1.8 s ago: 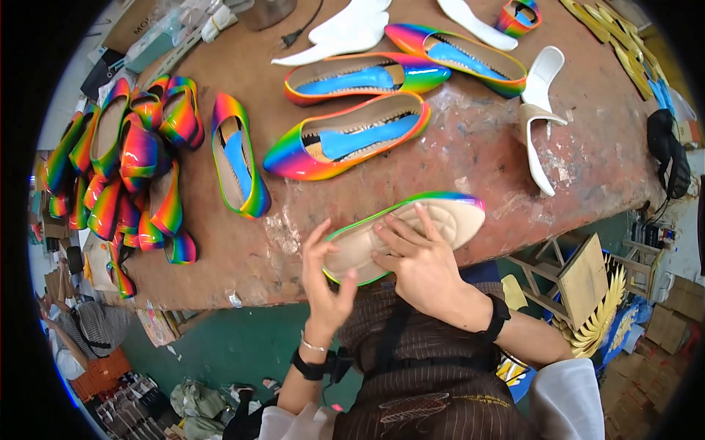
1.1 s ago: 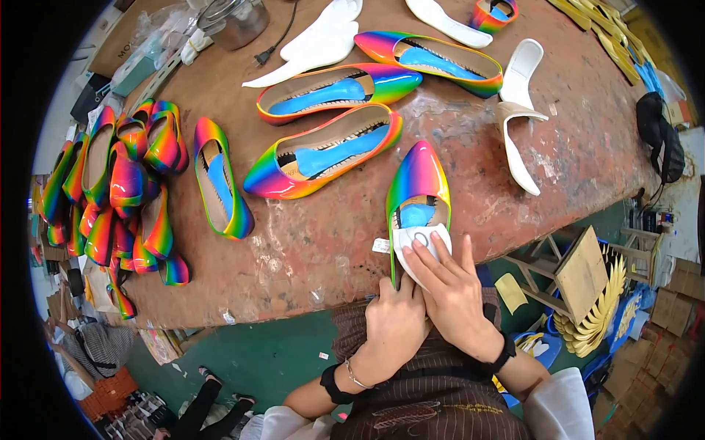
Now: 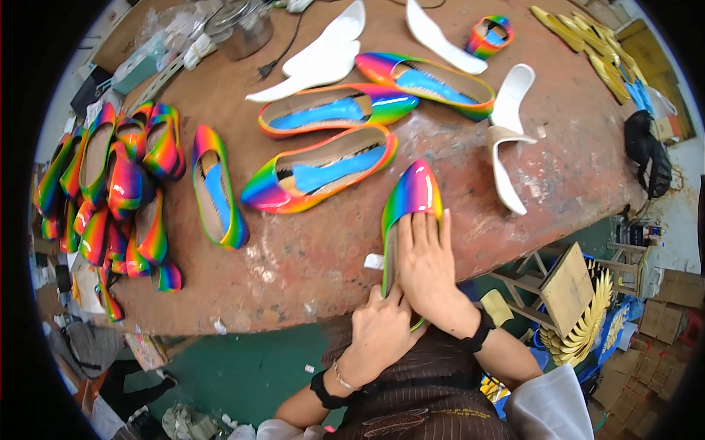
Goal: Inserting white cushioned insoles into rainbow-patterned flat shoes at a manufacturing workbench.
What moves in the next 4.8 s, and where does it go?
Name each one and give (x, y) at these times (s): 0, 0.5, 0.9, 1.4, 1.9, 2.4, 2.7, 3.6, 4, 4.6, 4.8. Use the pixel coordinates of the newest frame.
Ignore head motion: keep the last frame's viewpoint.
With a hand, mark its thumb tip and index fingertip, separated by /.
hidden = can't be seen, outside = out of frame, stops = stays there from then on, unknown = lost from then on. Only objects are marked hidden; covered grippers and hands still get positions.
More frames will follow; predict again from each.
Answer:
rainbow flat shoe: (412, 236) (185, 228) (92, 209) hidden hidden hidden hidden hidden hidden hidden hidden
rainbow flat shoe: (319, 169) (319, 169) (319, 169) (319, 169) (319, 169) (371, 218) (351, 273) (360, 278) (360, 275) (378, 245) (378, 241)
white and beige cushioned insole: (503, 167) (499, 158) (495, 198) (489, 247) (552, 290) (525, 278) (453, 238) (363, 279) (362, 279) (379, 253) (373, 274)
white and beige cushioned insole: (510, 97) (510, 97) (510, 97) (499, 149) (513, 159) stops
left hand: (422, 323)/(411, 290) (182, 355)/(171, 326) unknown
right hand: (403, 237)/(407, 211) (489, 179)/(494, 160) (502, 191)/(506, 157) (513, 237)/(495, 221) (573, 268)/(551, 246) (555, 238)/(522, 221) (476, 260)/(464, 225) (324, 312)/(303, 295) (343, 308)/(327, 289) (388, 221)/(393, 186) (392, 284)/(383, 268)

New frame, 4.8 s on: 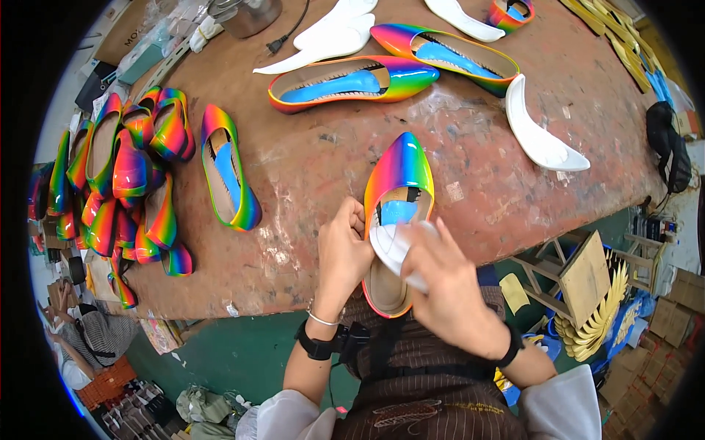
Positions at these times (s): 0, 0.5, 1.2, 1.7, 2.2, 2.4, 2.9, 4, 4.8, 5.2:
rainbow flat shoe: (398, 220) (396, 218) (406, 217) (234, 202) (71, 155) (71, 143) stops
rainbow flat shoe: (228, 169) (228, 169) (228, 169) (228, 169) (228, 169) (228, 169) (232, 171) (371, 256) (372, 249) (396, 229)
white and beige cushioned insole: (392, 255) (388, 244) (396, 244) (225, 232) (70, 155) (69, 144) stops
white and beige cushioned insole: (536, 132) (536, 132) (536, 132) (558, 147) (537, 129) (531, 125) (542, 213) (379, 257) (374, 254) (395, 230)
left hand: (380, 229)/(362, 221) (423, 293)/(356, 248) (420, 285)/(356, 247) (235, 285)/(193, 278) (64, 184)/(54, 167) unknown
right hand: (412, 267)/(402, 250) (398, 223)/(385, 189) (393, 211)/(397, 182) (533, 172)/(528, 157) (532, 144)/(553, 116) (538, 133)/(541, 133) (563, 180)/(536, 165) (337, 296)/(319, 279) (369, 286)/(353, 267) (399, 248)/(447, 175)

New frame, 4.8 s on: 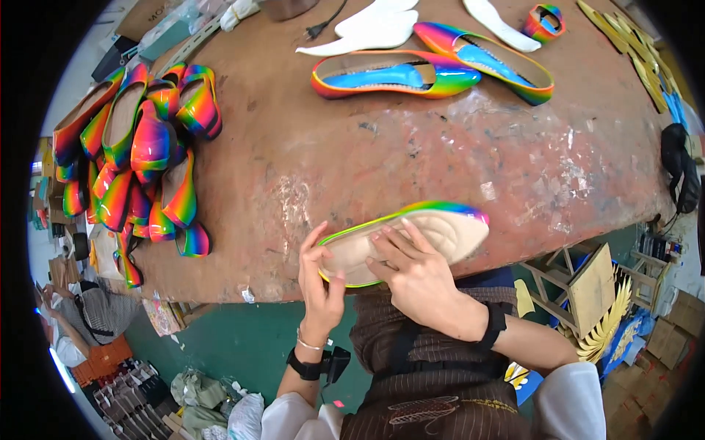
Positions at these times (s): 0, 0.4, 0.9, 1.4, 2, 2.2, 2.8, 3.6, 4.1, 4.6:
rainbow flat shoe: (402, 242) (422, 223) (432, 216) (441, 213) (445, 211) (443, 210) (447, 209) (334, 193) (58, 145) hidden
rainbow flat shoe: (543, 23) (543, 23) (543, 23) (543, 23) (543, 23) (543, 23) (543, 23) (543, 23) (549, 32) (547, 56)
white and beige cushioned insole: (405, 246) (430, 225) (441, 217) (434, 249) (439, 243) (437, 234) (440, 225) (324, 208) hidden hidden
left hand: (347, 269)/(338, 255) (419, 245)/(389, 210) (427, 215)/(401, 219) (438, 299)/(394, 226) (452, 282)/(400, 230) (454, 283)/(394, 230) (453, 278)/(398, 230) (323, 273)/(283, 241) (49, 164)/(49, 170) unknown
right hand: (397, 278)/(382, 258) (429, 242)/(481, 175) (455, 184)/(469, 160) (431, 272)/(423, 234) (438, 275)/(439, 238) (439, 246)/(443, 206) (444, 221)/(460, 174) (540, 163)/(525, 151) (531, 50)/(535, 31) (489, 57)/(504, 52)

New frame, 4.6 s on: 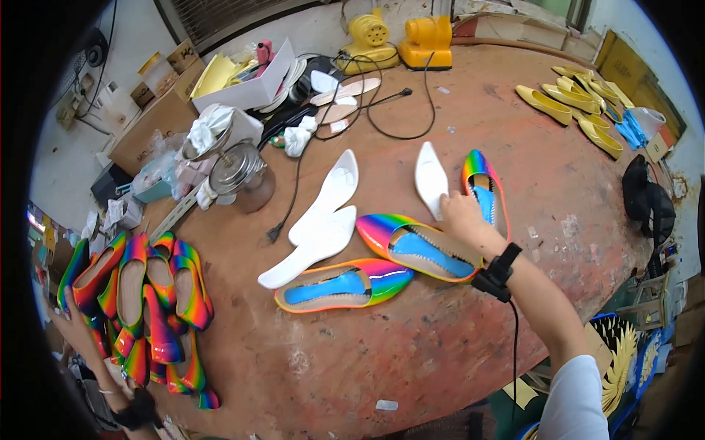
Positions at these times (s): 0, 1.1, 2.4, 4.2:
rainbow flat shoe: (420, 247) (396, 396) (378, 411) (398, 378)
white and beige cushioned insole: (433, 185) (515, 372) (383, 412) (390, 393)
right hand: (430, 221)/(444, 209) (547, 349)/(534, 322) (360, 436)/(348, 426) (401, 398)/(391, 371)

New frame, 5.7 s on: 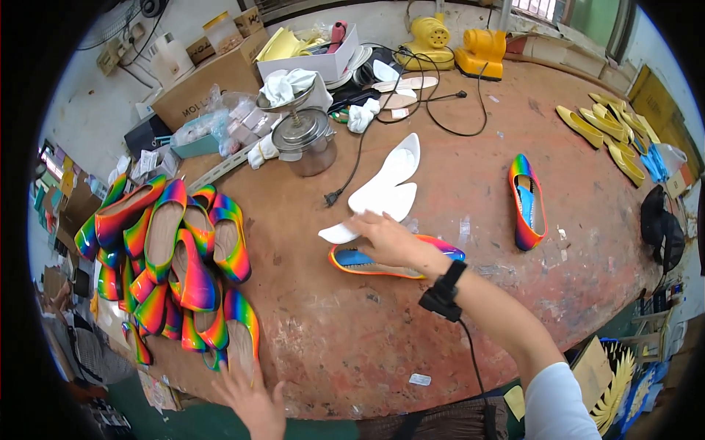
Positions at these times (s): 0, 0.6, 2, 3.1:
rainbow flat shoe: (527, 202) (527, 197) (400, 386) (408, 373)
white and beige cushioned insole: (370, 216) (601, 324) (403, 388) (397, 387)
left hand: (274, 383)/(254, 358) (538, 258)/(537, 232) (372, 427)/(318, 383) (285, 392)/(268, 392)
right hand: (362, 226)/(354, 214) (624, 290)/(606, 281) (368, 410)/(358, 397) (460, 398)/(446, 396)

